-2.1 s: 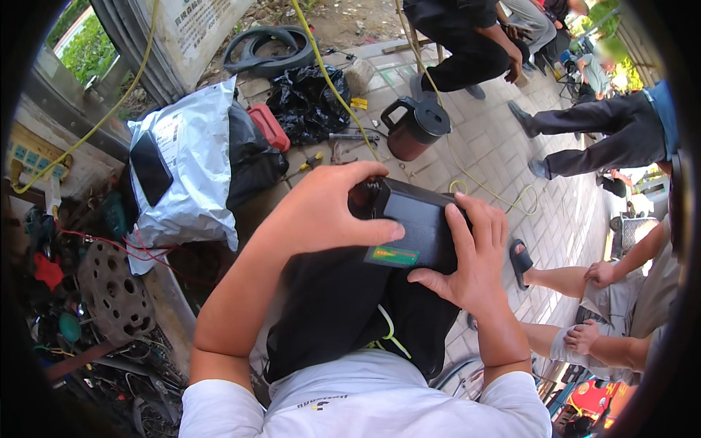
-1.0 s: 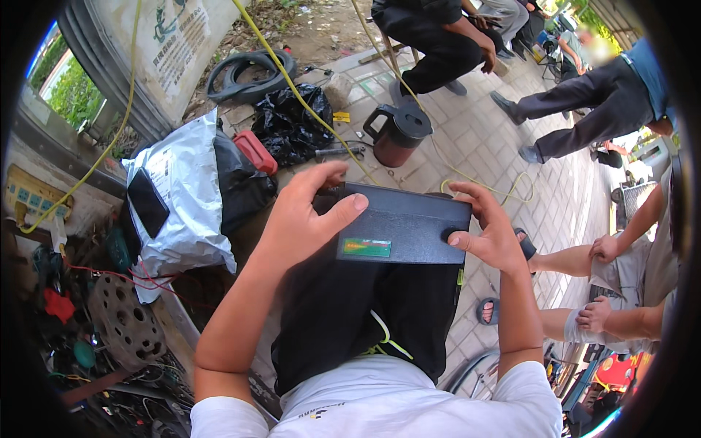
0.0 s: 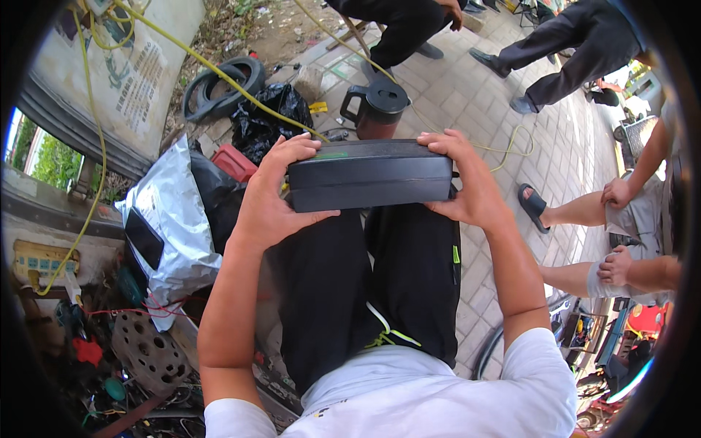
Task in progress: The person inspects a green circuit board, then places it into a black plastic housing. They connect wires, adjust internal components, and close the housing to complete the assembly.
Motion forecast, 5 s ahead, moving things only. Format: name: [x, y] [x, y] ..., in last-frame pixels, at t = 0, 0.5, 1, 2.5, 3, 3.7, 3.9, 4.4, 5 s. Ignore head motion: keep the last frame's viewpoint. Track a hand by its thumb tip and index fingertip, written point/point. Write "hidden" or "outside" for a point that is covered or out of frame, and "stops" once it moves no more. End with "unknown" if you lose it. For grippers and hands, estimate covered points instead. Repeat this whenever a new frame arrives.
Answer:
black plastic charger housing with cables: [370, 176] [406, 116] [465, 147] [391, 123] [390, 123] [440, 133] [450, 141] [447, 140] [415, 128]
small silver screw: hidden hidden hidden hidden hidden [453, 164] [472, 172] [467, 168] [429, 159]
left hand: [328, 208]/[311, 147] [356, 96]/[331, 46] [292, 224]/[291, 220] [400, 161]/[411, 151] [398, 170]/[410, 158] [303, 157]/[304, 150] [291, 204]/[288, 201] [292, 197]/[292, 196] [292, 148]/[293, 139]
right hand: [425, 198]/[428, 147] [409, 132]/[425, 88] [476, 123]/[467, 140] [398, 104]/[392, 116] [395, 106]/[391, 116] [449, 111]/[434, 129] [468, 117]/[453, 136] [460, 110]/[452, 132] [421, 103]/[411, 121]

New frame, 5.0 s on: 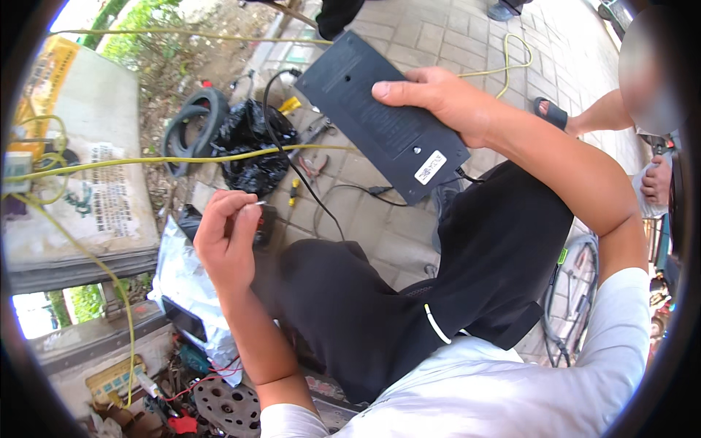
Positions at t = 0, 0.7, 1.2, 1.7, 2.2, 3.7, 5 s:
black plastic charger housing with cables: [383, 118] [377, 176] [397, 141] [423, 121] [393, 125] [406, 153] [514, 122]
yellow and black screwdriver: [294, 194] [294, 194] [294, 194] [294, 194] [266, 185] [512, 16] hidden
small silver screw: [416, 150] [411, 206] [443, 181] [468, 165] [439, 168] [422, 207] hidden
small silver screw: [261, 204] [306, 151] [355, 101] [431, 86] [371, 84] [389, 103] hidden
left hand: [256, 207]/[251, 198] [314, 155]/[317, 128] [225, 170]/[238, 165] [301, 207]/[285, 198] [271, 200]/[269, 193] [396, 157]/[406, 139] [467, 73]/[440, 70]
right hand: [374, 87]/[378, 105] [359, 157]/[363, 149] [401, 119]/[387, 121] [428, 93]/[437, 99] [393, 92]/[392, 114] outside [480, 34]/[461, 33]

